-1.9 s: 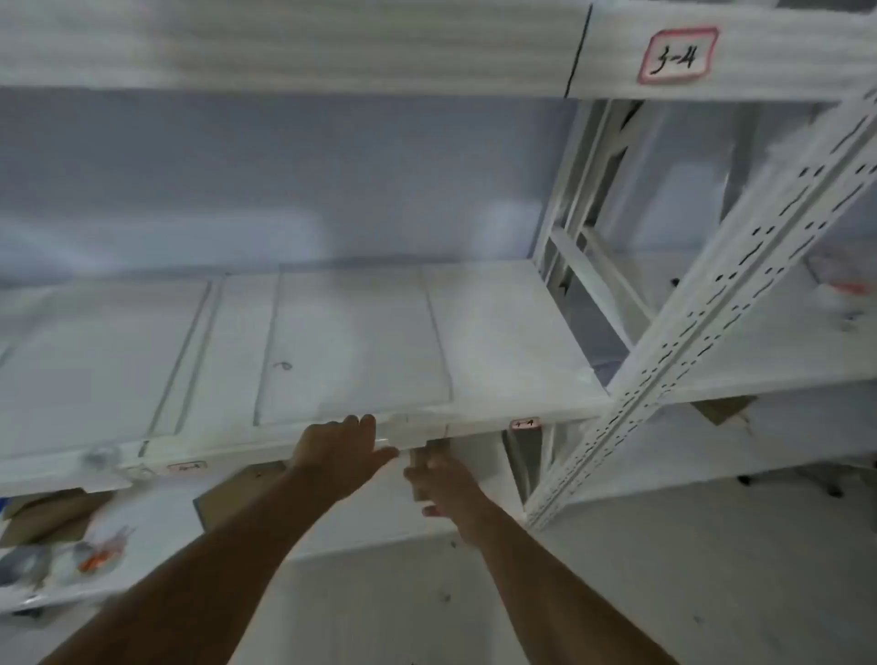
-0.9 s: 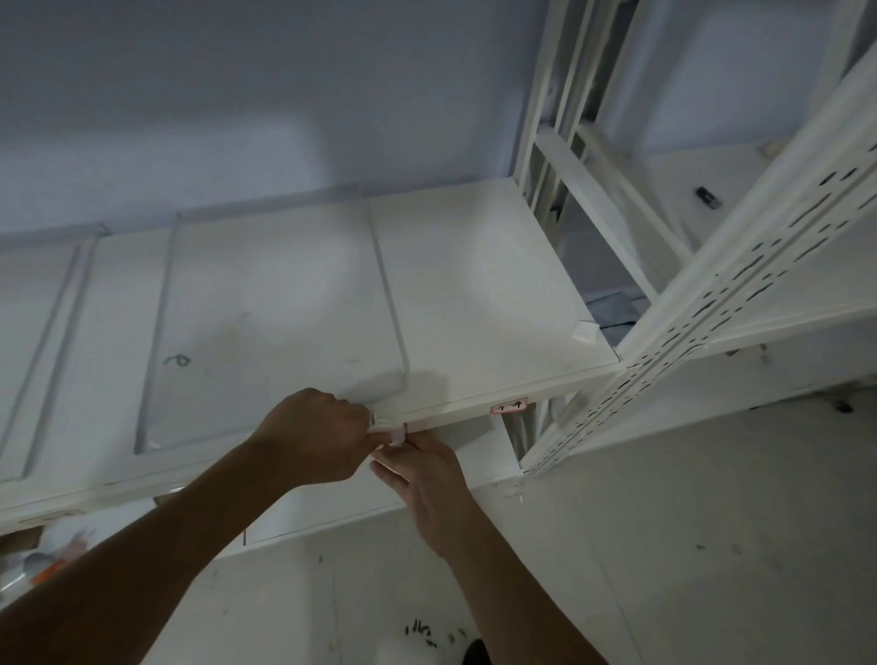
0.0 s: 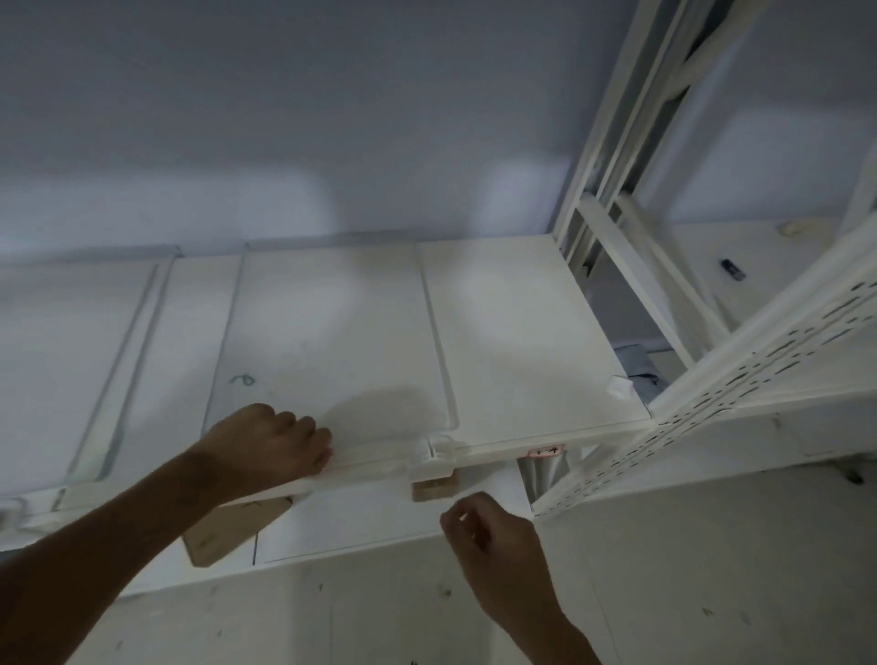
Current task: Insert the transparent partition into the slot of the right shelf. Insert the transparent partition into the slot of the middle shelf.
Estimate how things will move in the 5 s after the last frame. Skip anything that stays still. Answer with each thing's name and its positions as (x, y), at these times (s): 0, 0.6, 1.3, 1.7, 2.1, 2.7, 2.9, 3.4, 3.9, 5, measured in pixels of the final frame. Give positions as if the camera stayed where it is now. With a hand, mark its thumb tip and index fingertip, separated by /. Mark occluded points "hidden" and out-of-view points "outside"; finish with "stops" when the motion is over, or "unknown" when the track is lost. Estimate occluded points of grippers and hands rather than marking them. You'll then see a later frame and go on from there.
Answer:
transparent plastic partition: (330, 348) (312, 331) (428, 258) (435, 253) (426, 251) (423, 255) (423, 253) (418, 265) (422, 268) (446, 270)
left hand: (317, 433)/(301, 439) (302, 457)/(265, 519) (441, 328)/(426, 358) (452, 335)/(441, 363) (444, 334)/(432, 364) (448, 335)/(436, 358) (446, 338)/(432, 360) (439, 342)/(434, 381) (442, 359)/(434, 390) unknown
right hand: (445, 514)/(447, 525) (436, 458)/(424, 443) (425, 415)/(450, 425) (440, 410)/(455, 430) (439, 415)/(444, 433) (435, 412)/(442, 436) (438, 419)/(446, 445) (455, 410)/(455, 435) (447, 422)/(456, 446) unknown

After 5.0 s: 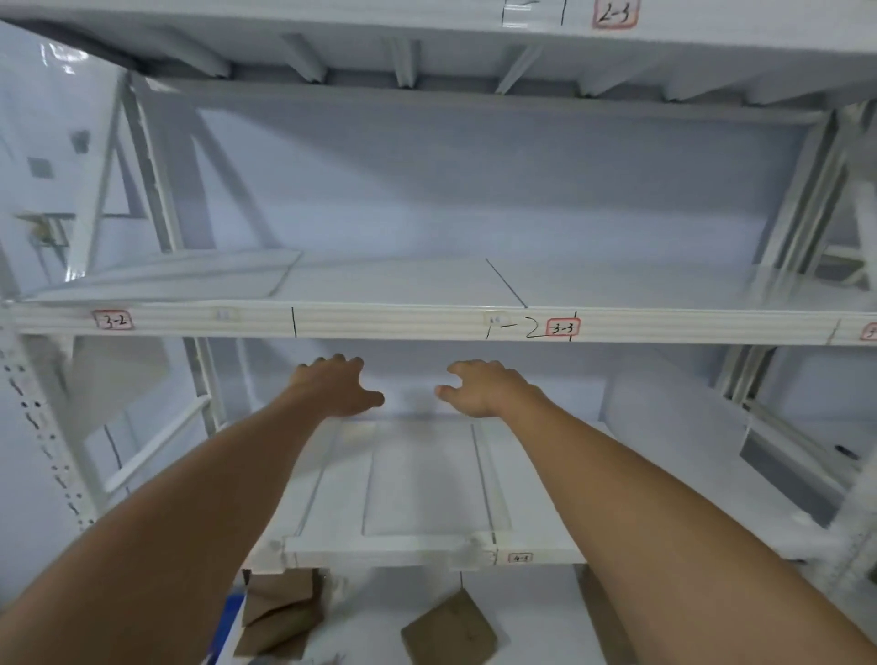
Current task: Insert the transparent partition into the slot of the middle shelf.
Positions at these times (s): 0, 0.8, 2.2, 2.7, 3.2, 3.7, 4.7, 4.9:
transparent plastic partition: (425, 477) (425, 477) (425, 477) (425, 477) (423, 479) (420, 477) (484, 428) (489, 421)
left hand: (382, 396)/(358, 367) (359, 408)/(343, 382) (484, 548)/(453, 550) (491, 546)/(460, 552) (438, 523)/(417, 527) (412, 517)/(395, 519) (492, 439)/(486, 449) (496, 428)/(491, 436)
right hand: (439, 386)/(453, 363) (428, 396)/(443, 374) (477, 561)/(470, 551) (481, 566)/(473, 551) (498, 536)/(509, 556) (461, 534)/(472, 521) (490, 485)/(499, 508) (496, 475)/(501, 495)

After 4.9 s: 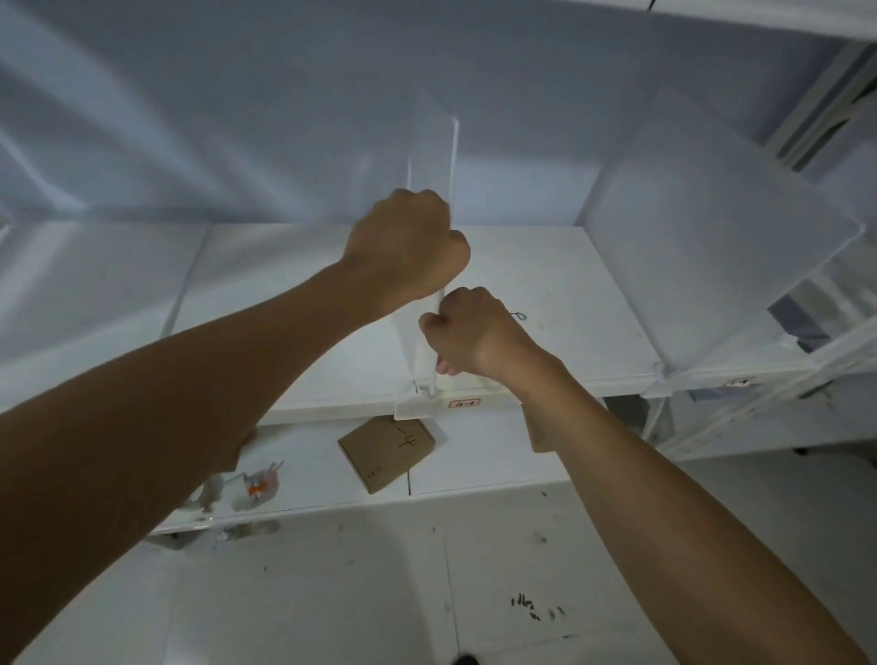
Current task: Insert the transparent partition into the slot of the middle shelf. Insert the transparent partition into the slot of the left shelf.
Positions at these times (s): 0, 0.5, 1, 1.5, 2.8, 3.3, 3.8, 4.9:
transparent plastic partition: (430, 226) (451, 208) (422, 215) (421, 221) (420, 233) (416, 231) (404, 240) (404, 240)
left hand: (439, 241)/(429, 255) (447, 186)/(433, 207) (444, 255)/(429, 278) (450, 266)/(431, 285) (433, 295)/(421, 323) (431, 297)/(422, 319) (262, 275)/(235, 239) outside
right hand: (436, 316)/(442, 346) (436, 291)/(441, 328) (428, 331)/(436, 358) (434, 333)/(444, 357) (431, 360)/(427, 374) (425, 356)/(425, 370) (331, 352)/(386, 344) outside

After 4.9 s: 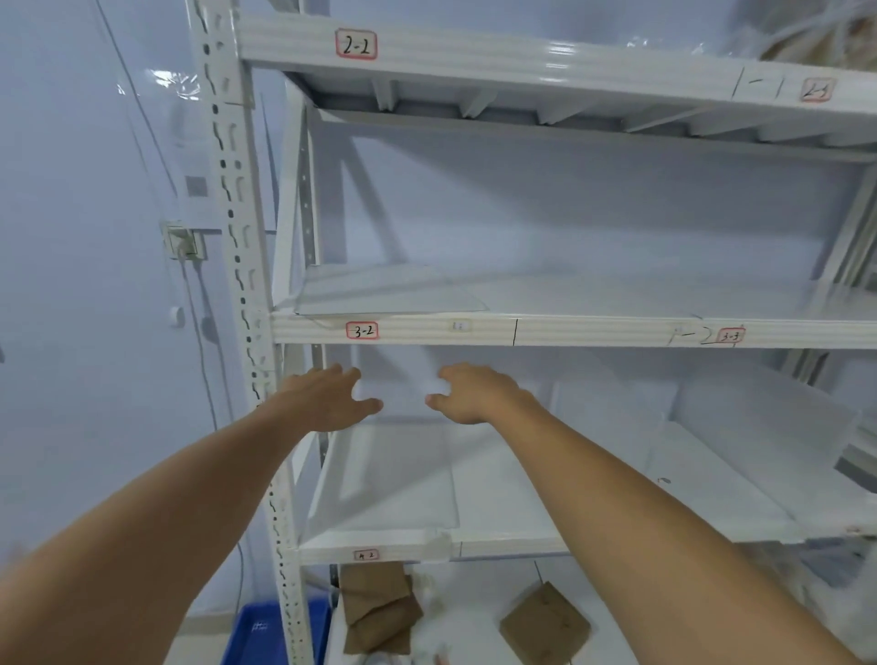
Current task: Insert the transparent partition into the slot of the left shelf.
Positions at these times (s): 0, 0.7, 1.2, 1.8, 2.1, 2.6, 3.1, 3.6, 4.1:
transparent plastic partition: (388, 473) (388, 473) (388, 473) (388, 473) (388, 473) (386, 476) (387, 473) (397, 432) (441, 419)
left hand: (381, 400)/(356, 373) (415, 540)/(391, 540) (432, 556)/(419, 542) (441, 543)/(423, 541) (429, 569)/(424, 547) (402, 522)/(390, 521) (342, 520)/(343, 521) (403, 436)/(400, 468) (443, 433)/(444, 448)
right hand: (428, 395)/(442, 369) (451, 560)/(470, 580) (433, 569)/(426, 555) (446, 564)/(438, 553) (450, 563)/(443, 553) (474, 595)/(468, 606) (418, 530)/(430, 509) (454, 517)/(445, 493) (441, 481)/(442, 483)

